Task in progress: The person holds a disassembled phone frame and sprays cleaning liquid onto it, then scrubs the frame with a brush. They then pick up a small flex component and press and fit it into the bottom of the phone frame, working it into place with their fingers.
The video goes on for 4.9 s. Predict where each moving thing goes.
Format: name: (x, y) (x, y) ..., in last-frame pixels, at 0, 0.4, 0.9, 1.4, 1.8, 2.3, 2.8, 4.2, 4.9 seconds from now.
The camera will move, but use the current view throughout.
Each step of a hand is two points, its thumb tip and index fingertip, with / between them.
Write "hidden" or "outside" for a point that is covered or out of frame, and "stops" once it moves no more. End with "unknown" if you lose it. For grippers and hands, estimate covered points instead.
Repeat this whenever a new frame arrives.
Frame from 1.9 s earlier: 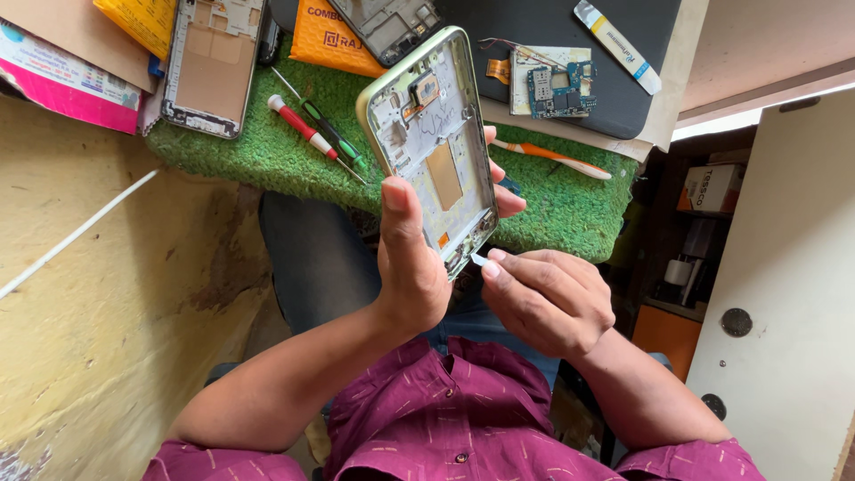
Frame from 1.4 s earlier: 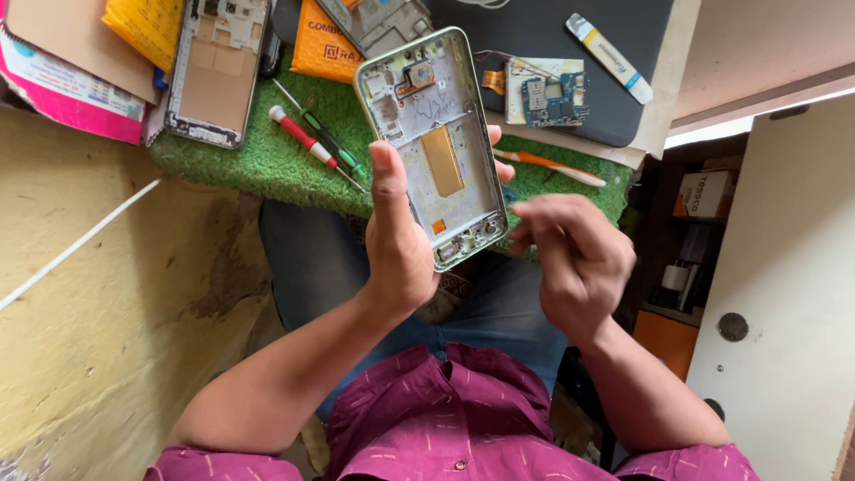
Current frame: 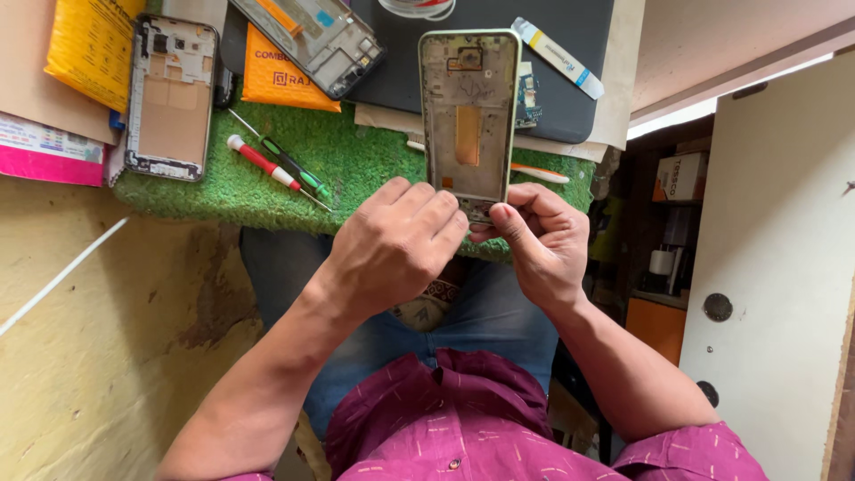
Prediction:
light green phone frame: (468, 127) (458, 132) (470, 129) (470, 141) (450, 158) (426, 266) (454, 241) (466, 256) (465, 253)
left hand: (451, 238)/(453, 218) (456, 240)/(455, 224) (451, 221)/(446, 209) (384, 211)/(379, 221) (402, 175)/(402, 190) (443, 185)/(475, 223) (436, 197)/(472, 148) (449, 216)/(467, 161) (450, 216)/(474, 162)
right hand: (499, 211)/(492, 202) (496, 213)/(490, 207) (512, 208)/(499, 202) (528, 209)/(510, 211) (529, 217)/(504, 218) (510, 233)/(492, 247) (558, 165)/(548, 149) (478, 195)/(479, 192) (477, 191)/(478, 188)

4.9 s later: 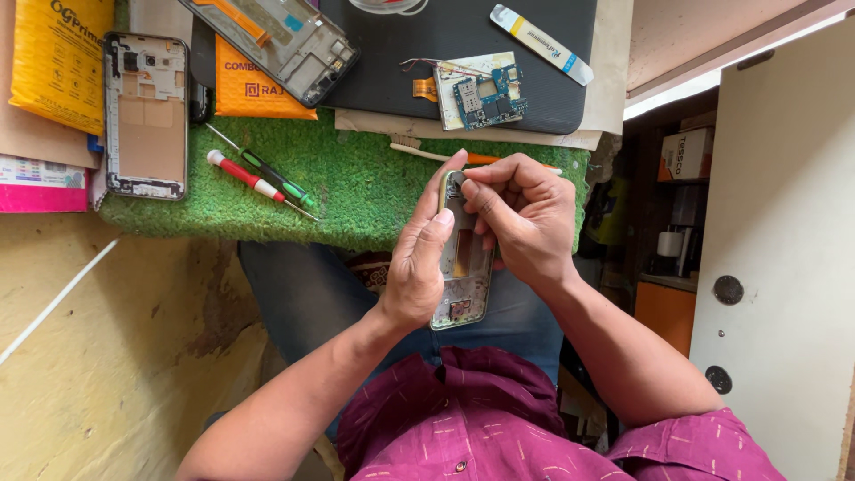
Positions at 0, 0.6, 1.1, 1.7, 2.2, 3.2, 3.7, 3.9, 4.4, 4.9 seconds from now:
left hand: (443, 215)/(465, 157) (444, 213)/(466, 155) (434, 207)/(461, 152) (429, 200)/(463, 149) (429, 198)/(462, 149) stops
right hand: (470, 187)/(471, 184) (468, 191)/(469, 185) (470, 185)/(471, 180) (460, 212)/(461, 208) (456, 225)/(457, 224) (450, 232)/(453, 230) (452, 226)/(457, 226) (450, 237)/(452, 236) (449, 240)/(454, 238) (443, 272)/(447, 268)

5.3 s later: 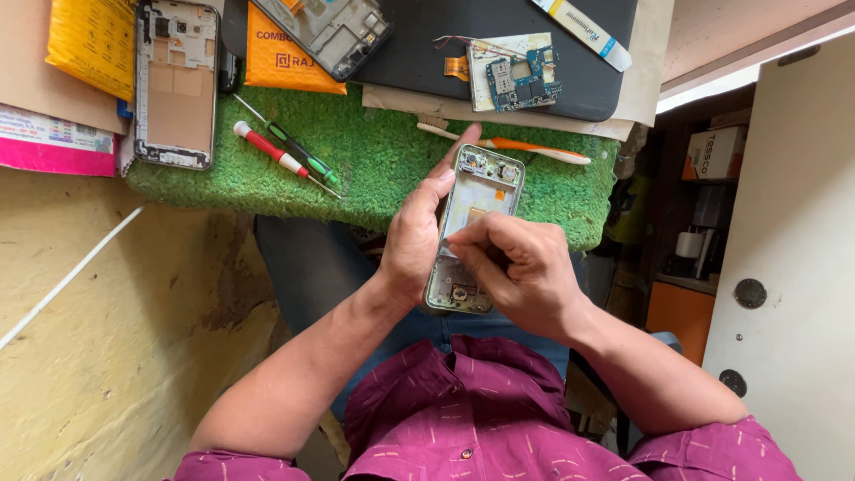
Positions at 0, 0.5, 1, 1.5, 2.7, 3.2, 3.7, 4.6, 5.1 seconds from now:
light green phone frame: (473, 228) (473, 227) (474, 225) (475, 226) (476, 226) (474, 227) (470, 208) (492, 167) (386, 179)
left hand: (443, 175)/(476, 133) (445, 174)/(478, 130) (447, 176)/(480, 131) (446, 176)/(481, 131) (445, 173)/(478, 132) (448, 173)/(480, 130) (426, 159)/(469, 155) (452, 174)/(460, 173) (358, 134)/(364, 129)
right hand: (461, 249)/(465, 243) (460, 246)/(465, 240) (464, 237)/(471, 234) (459, 255)/(466, 252) (459, 261)/(463, 255) (461, 246)/(469, 242) (532, 183)/(525, 178) (500, 206)/(493, 201) (536, 172)/(519, 163)

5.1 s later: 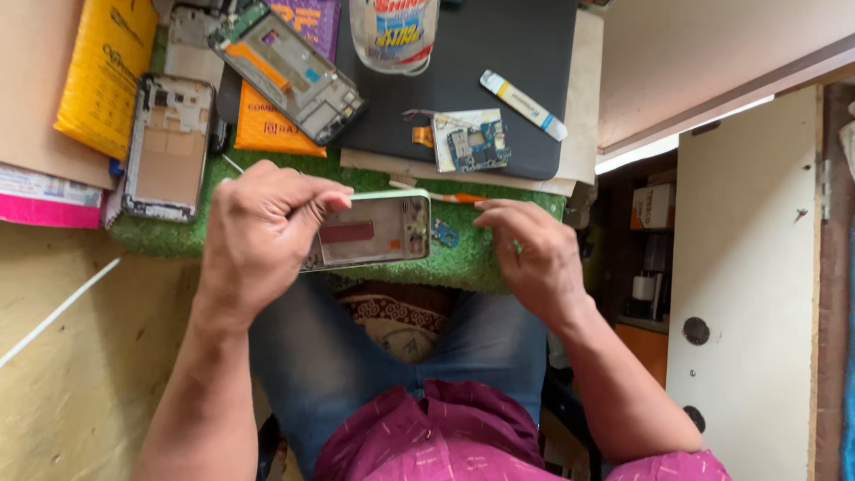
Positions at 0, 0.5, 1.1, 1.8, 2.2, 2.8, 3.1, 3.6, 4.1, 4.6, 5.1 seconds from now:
light green phone frame: (361, 230) (367, 223) (396, 232) stops
small blue circuit board: (445, 234) (445, 234) (470, 242) (466, 272) (441, 236) (450, 243) (459, 253) (446, 249) (442, 253) (392, 209) (418, 220)
orange and white toothbrush: (461, 198) (461, 198) (461, 198) (461, 198) (461, 198) (461, 198) (461, 198) (461, 198) (461, 198) (477, 209) (476, 190)
left hand: (336, 190)/(341, 186) (367, 196)/(364, 187) (446, 254)/(438, 226) (464, 295)/(463, 245) (435, 249)/(443, 203) (437, 260)/(442, 207) (452, 274)/(456, 222) (442, 268)/(439, 229) (443, 264)/(442, 239) (404, 211)/(402, 203) (425, 225)/(428, 203)
right hand: (497, 223)/(482, 215) (460, 235)/(469, 219) (475, 253)/(484, 238) (481, 293)/(494, 270) (548, 133)/(549, 119) (461, 257)/(464, 226) (469, 264)/(470, 246) (473, 260)/(469, 232) (472, 258)/(470, 243) (487, 217)/(495, 205) (483, 216)/(492, 210)

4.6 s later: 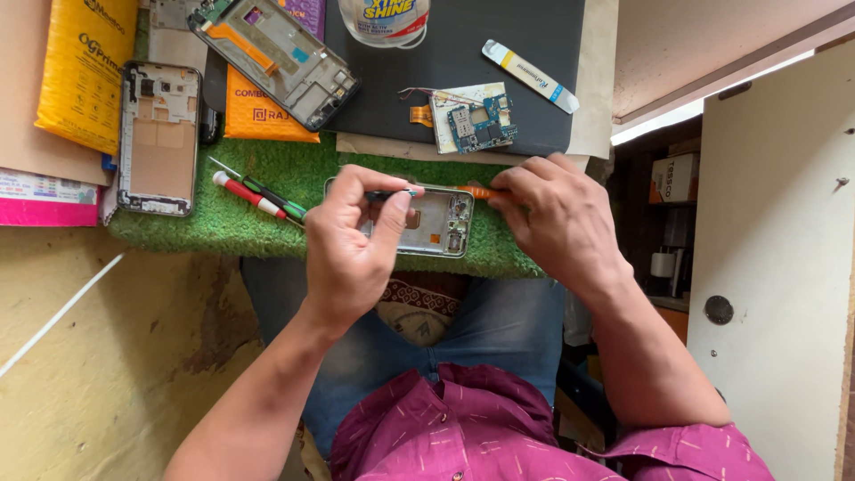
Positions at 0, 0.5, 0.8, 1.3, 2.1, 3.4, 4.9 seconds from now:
small blue circuit board: (393, 195) (421, 205) (427, 212) (434, 219) (432, 229) (433, 220) (445, 226)
orange and white toothbrush: (481, 192) (481, 172) stops
left hand: (406, 196)/(403, 188) (429, 210)/(432, 186) (431, 213)/(438, 187) (440, 230)/(445, 199) (442, 233)/(452, 215) (423, 214)/(449, 218) (424, 218)/(456, 223)
right hand: (495, 198)/(503, 185) (491, 197)/(500, 190) (493, 195)/(495, 187) (469, 224)/(471, 215) (461, 239)/(465, 228) (463, 233)/(460, 220) (465, 235)/(467, 225)

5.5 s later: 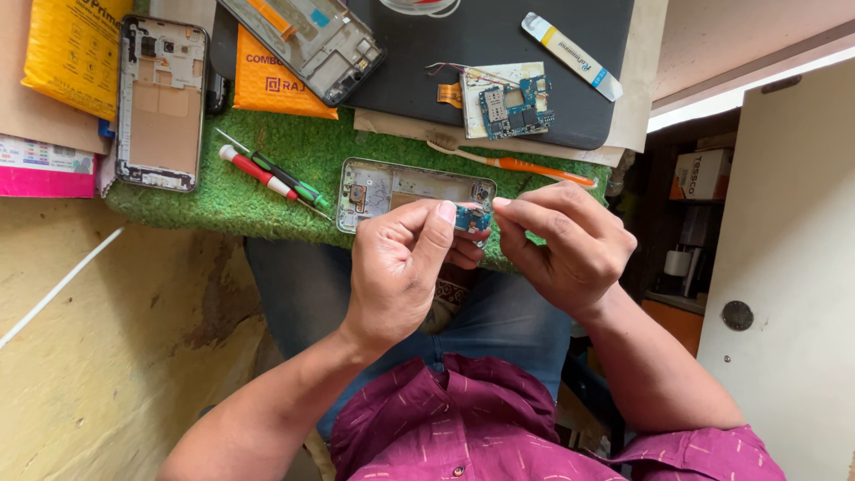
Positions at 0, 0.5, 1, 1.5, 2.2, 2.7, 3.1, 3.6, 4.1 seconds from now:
small blue circuit board: (470, 220) (476, 223) (476, 230) (479, 235) (478, 236) (475, 225) (468, 261) (455, 196) (474, 209)
small metal scraper blade: (488, 204) (480, 209) hidden hidden hidden (503, 196) (505, 232) (506, 176) hidden
left hand: (449, 209)/(479, 224) (458, 211)/(483, 221) (464, 220)/(482, 226) (470, 226)/(479, 223) (465, 224)/(481, 231) (473, 239)/(483, 209) (462, 250)/(477, 241) (430, 210)/(449, 178) (458, 245)/(468, 217)
right hand: (499, 210)/(505, 201) (500, 209)/(502, 198) (495, 222)/(491, 212) (487, 226)/(491, 219) (488, 225)/(489, 219) (497, 223)/(505, 209) (496, 245)/(503, 238) (516, 186)/(508, 167) (475, 262)/(496, 174)

